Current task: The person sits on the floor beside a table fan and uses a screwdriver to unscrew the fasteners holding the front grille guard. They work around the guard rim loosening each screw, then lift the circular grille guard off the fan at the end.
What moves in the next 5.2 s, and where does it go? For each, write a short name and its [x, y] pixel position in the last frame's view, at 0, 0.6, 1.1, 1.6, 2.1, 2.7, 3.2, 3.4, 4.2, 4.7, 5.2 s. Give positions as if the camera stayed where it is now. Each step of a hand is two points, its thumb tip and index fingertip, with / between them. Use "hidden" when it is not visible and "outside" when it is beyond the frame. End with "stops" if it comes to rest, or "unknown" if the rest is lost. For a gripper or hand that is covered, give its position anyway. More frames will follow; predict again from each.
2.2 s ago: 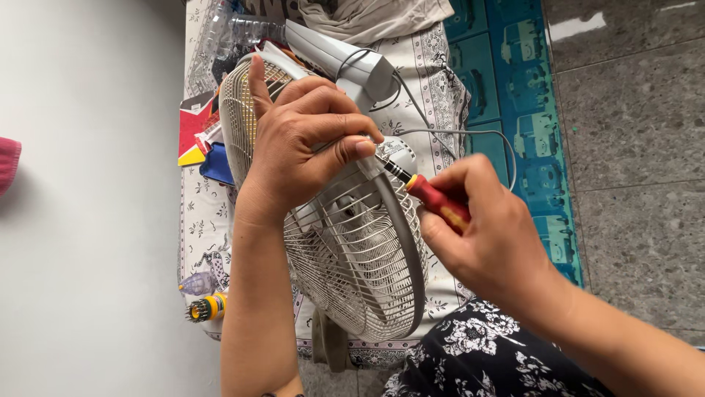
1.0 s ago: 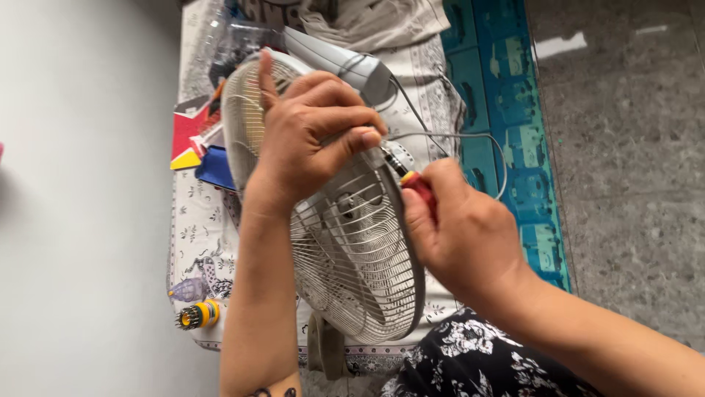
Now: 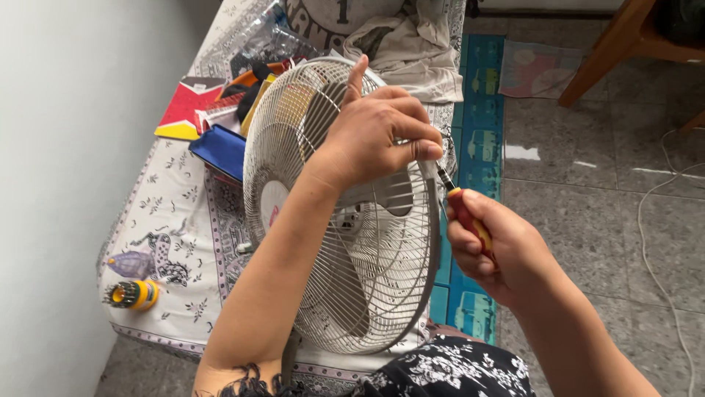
red and yellow screwdriver: [459, 204] [457, 200] [460, 195] [461, 200] [455, 205] [455, 208] [455, 225] [465, 238] [457, 263] [453, 256] [449, 250]
white table fan with wire grille: [339, 206] [340, 204] [342, 204] [346, 207] [343, 200] [346, 199] [349, 190] [351, 181] [365, 169] [367, 171] [370, 171]
left hand: [441, 157]/[435, 147] [437, 151]/[432, 141] [438, 141]/[425, 137] [451, 153]/[435, 142] [442, 151]/[429, 143] [424, 141]/[437, 135] [426, 168]/[443, 149] [426, 174]/[451, 142] [436, 184]/[441, 168] [435, 179]/[440, 170] [431, 180]/[435, 170]
right hand: [471, 194]/[452, 215] [453, 224]/[461, 203] [459, 218]/[475, 186] [450, 211]/[461, 199] [469, 197]/[454, 221] [477, 205]/[436, 223] [456, 243]/[457, 222] [459, 253]/[466, 232] [469, 280]/[448, 271] [470, 268]/[447, 257] [466, 256]/[438, 255]

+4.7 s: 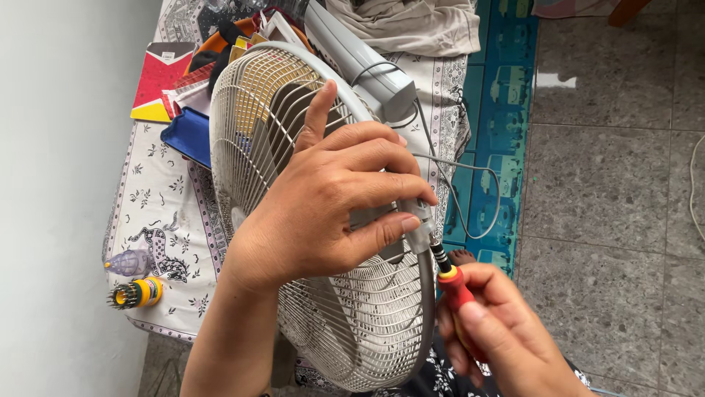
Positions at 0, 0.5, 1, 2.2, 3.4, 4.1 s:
red and yellow screwdriver: [454, 286] [447, 285] [451, 277] [459, 282] [452, 268] [451, 278]
right hand: [474, 307]/[447, 284] [468, 299]/[434, 287] [453, 299]/[445, 279] [483, 292]/[455, 286] [452, 292]/[451, 273] [465, 307]/[451, 281]

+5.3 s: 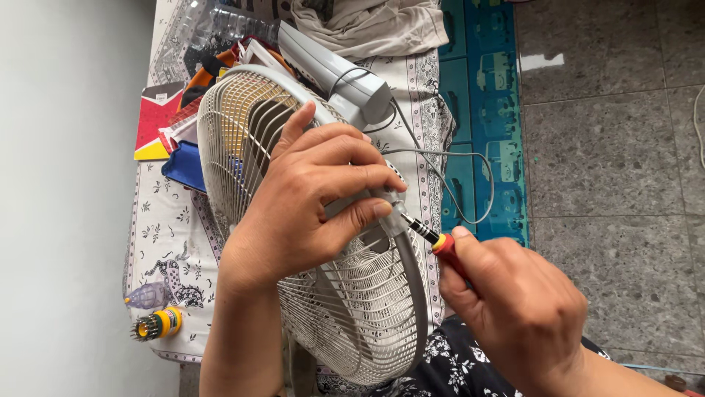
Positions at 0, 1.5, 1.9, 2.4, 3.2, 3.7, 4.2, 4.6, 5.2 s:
red and yellow screwdriver: [446, 247] [441, 264] [442, 250] [443, 273] [443, 252] [439, 261] [451, 251] [432, 275] [449, 270]
left hand: [390, 213]/[395, 188] [394, 213]/[399, 191] [393, 212]/[398, 192] [397, 215]/[400, 193] [391, 212]/[395, 190] [391, 214]/[395, 192] [398, 236]/[399, 184] [398, 247]/[391, 186] [401, 237]/[398, 193]
right hand: [443, 263]/[457, 238] [455, 277]/[442, 262] [443, 263]/[451, 241] [465, 303]/[441, 274] [458, 282]/[448, 239] [440, 280]/[439, 254] [455, 274]/[456, 236] [457, 296]/[427, 275] [447, 293]/[459, 262]

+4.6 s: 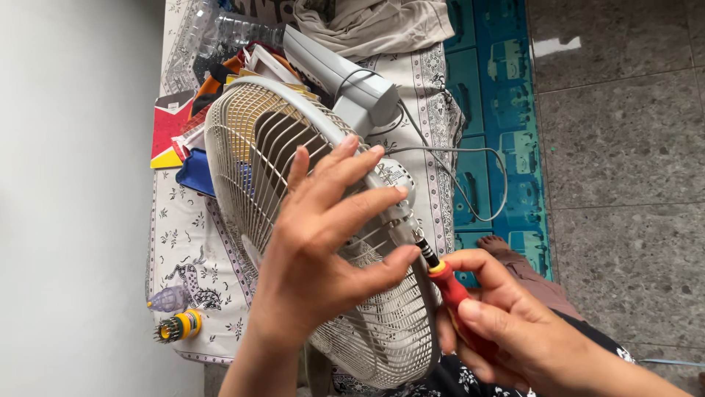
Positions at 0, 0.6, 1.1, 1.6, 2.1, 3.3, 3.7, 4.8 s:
red and yellow screwdriver: [445, 279] [462, 274] [463, 276] [460, 273] [455, 270] [455, 268] [452, 276] [456, 269]
left hand: [408, 254]/[398, 193] [410, 243]/[406, 200] [406, 245]/[406, 198] [405, 244]/[407, 197] [408, 241]/[405, 195] [409, 234]/[399, 190] stops
right hand: [471, 300]/[440, 279] [461, 297]/[473, 266] [460, 296]/[463, 265] [465, 285]/[466, 268] [454, 282]/[458, 267] [466, 292]/[444, 272] [472, 286]/[446, 283] [452, 293]/[471, 266]

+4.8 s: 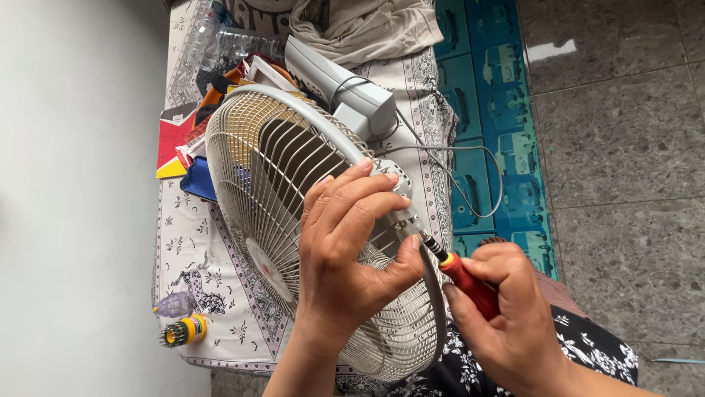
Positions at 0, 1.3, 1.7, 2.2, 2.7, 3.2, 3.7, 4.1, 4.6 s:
red and yellow screwdriver: [455, 269] [456, 275] [447, 273] [451, 273] [448, 266] [446, 279] [448, 266] [442, 278] [443, 274]
right hand: [452, 292]/[469, 266] [471, 295]/[451, 275] [461, 303]/[449, 276] [450, 292]/[450, 265] [452, 287]/[463, 259] [463, 290]/[443, 283] [442, 286]/[458, 252] [454, 303]/[444, 277] [452, 292]/[439, 274]

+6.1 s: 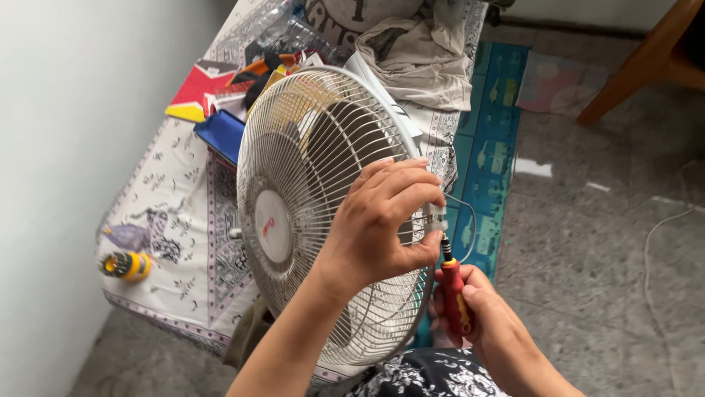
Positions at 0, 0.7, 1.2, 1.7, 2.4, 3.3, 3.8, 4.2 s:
red and yellow screwdriver: [452, 277] [454, 270] [453, 272] [456, 267] [447, 266] [456, 263] [448, 264] [452, 269]
right hand: [467, 291]/[444, 283] [462, 282]/[447, 275] [467, 284]/[448, 276] [460, 269]/[451, 259] [458, 270]/[442, 264] [443, 271]/[458, 260] [446, 273]/[446, 264] [454, 271]/[446, 261]

